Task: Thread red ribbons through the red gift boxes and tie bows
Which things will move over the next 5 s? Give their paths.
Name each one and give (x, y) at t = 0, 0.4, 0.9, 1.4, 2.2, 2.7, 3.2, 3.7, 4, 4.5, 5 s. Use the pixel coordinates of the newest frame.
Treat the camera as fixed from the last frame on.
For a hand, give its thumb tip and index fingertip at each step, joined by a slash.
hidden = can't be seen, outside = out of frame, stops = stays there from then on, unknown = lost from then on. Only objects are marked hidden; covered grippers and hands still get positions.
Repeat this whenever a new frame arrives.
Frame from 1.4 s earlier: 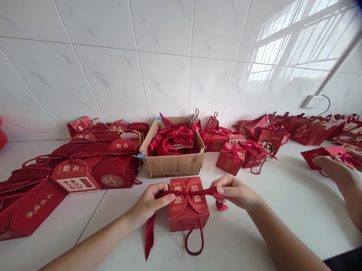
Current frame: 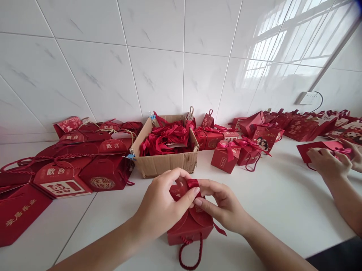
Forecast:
red gift box with rope handles: (190, 218) (191, 221) (188, 220) (188, 218) (192, 214) (190, 212) (193, 221) (186, 227) (188, 222) (190, 223) (190, 220)
red satin ribbon: (192, 188) (195, 193) (193, 197) (187, 200) (191, 195) (188, 196) (190, 196) (189, 193) (193, 193) (195, 191) (192, 192)
left hand: (196, 188)/(191, 185) (200, 191)/(197, 197) (194, 187)/(198, 195) (181, 191)/(166, 199) (182, 195)/(163, 196) (177, 191)/(158, 192) (182, 209)/(191, 223) (198, 190)/(192, 176) (195, 193)/(182, 196) (191, 209)/(180, 210) (187, 202)/(183, 205)
right hand: (196, 203)/(190, 188) (197, 197)/(190, 192) (193, 203)/(189, 194) (192, 201)/(190, 204) (197, 194)/(193, 202) (195, 194)/(193, 205) (193, 195)/(188, 199) (189, 212)/(194, 223) (190, 205)/(194, 218) (195, 198)/(200, 197) (196, 202)/(189, 200)

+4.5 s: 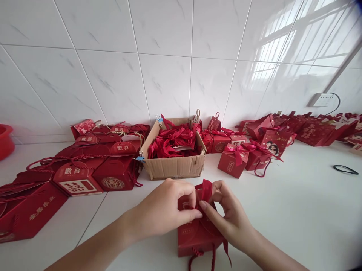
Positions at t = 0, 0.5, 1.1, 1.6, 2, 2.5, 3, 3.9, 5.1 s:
red gift box with rope handles: (199, 227) (199, 224) (199, 221) (198, 222) (196, 217) (196, 228) (197, 244) (193, 250) (193, 239)
red satin ribbon: (204, 195) (201, 195) (199, 201) (200, 200) (197, 194) (196, 204) (199, 215) (193, 224) (193, 224)
left hand: (200, 212)/(189, 213) (196, 206)/(193, 209) (195, 201)/(195, 202) (192, 194)/(197, 199) (189, 200)/(185, 204) (189, 207)/(186, 210) (188, 218)/(189, 219) (185, 222)/(190, 220) (190, 221)/(179, 222)
right hand: (204, 201)/(209, 201) (205, 206)/(198, 204) (205, 205)/(202, 204) (200, 202)/(199, 212) (200, 201)/(197, 208) (201, 202)/(198, 202) (205, 204)/(206, 202) (203, 215)/(195, 214) (209, 215)/(191, 216)

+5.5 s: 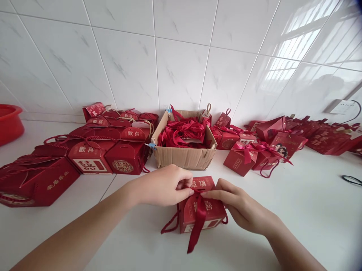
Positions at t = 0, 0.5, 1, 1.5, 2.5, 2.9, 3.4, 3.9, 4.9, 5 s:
red satin ribbon: (198, 196) (203, 191) (204, 190) (204, 188) (205, 187) (205, 192) (203, 190) (201, 192) (201, 186) (202, 186)
left hand: (194, 192)/(181, 194) (209, 192)/(191, 186) (209, 185)/(194, 186) (208, 182)/(193, 186) (210, 176)/(193, 186) (208, 181)/(196, 189) (201, 180)/(190, 185) (200, 180)/(189, 184) (209, 183)/(202, 185) (208, 183)/(201, 185)
right hand: (222, 198)/(202, 195) (221, 179)/(215, 178) (219, 178)/(218, 179) (223, 187)/(232, 191) (217, 183)/(213, 180) (222, 192)/(203, 189) (220, 198)/(200, 188) (221, 201)/(202, 189) (221, 183)/(221, 174) (221, 184)/(222, 174)

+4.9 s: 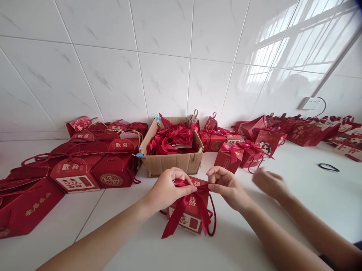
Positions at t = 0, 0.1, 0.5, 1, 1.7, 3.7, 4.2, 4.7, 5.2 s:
red gift box with rope handles: (189, 206) (190, 206) (189, 198) (196, 196) (203, 199) (209, 219) (212, 192) (214, 176) (215, 165)
red satin ribbon: (191, 191) (191, 191) (190, 186) (195, 183) (203, 188) (209, 191) (213, 174) (215, 163) (216, 155)
left hand: (197, 187)/(192, 190) (197, 187)/(191, 190) (195, 181)/(187, 182) (181, 178)/(184, 171) (192, 189)/(197, 178) (211, 264)/(202, 213) (202, 209)/(191, 177) (197, 207)/(201, 183) (196, 206)/(199, 182)
right hand: (209, 186)/(209, 177) (209, 186)/(209, 177) (207, 179)/(208, 176) (208, 169)/(208, 177) (210, 170)/(211, 175) (205, 178)/(204, 188) unknown

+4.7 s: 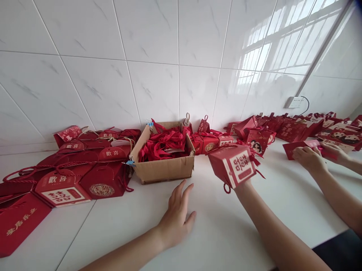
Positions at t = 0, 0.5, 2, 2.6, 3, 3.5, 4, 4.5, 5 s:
red gift box with rope handles: (208, 178) (209, 167) (204, 159) stops
red satin ribbon: (208, 165) (210, 157) (203, 148) stops
left hand: (191, 211)/(194, 187) (190, 211)/(192, 186) (193, 216)/(194, 187) (182, 222)/(188, 211) outside/(136, 246) (124, 259)/(130, 225) (125, 259)/(130, 230) (148, 213)/(150, 203) (152, 212)/(154, 205)

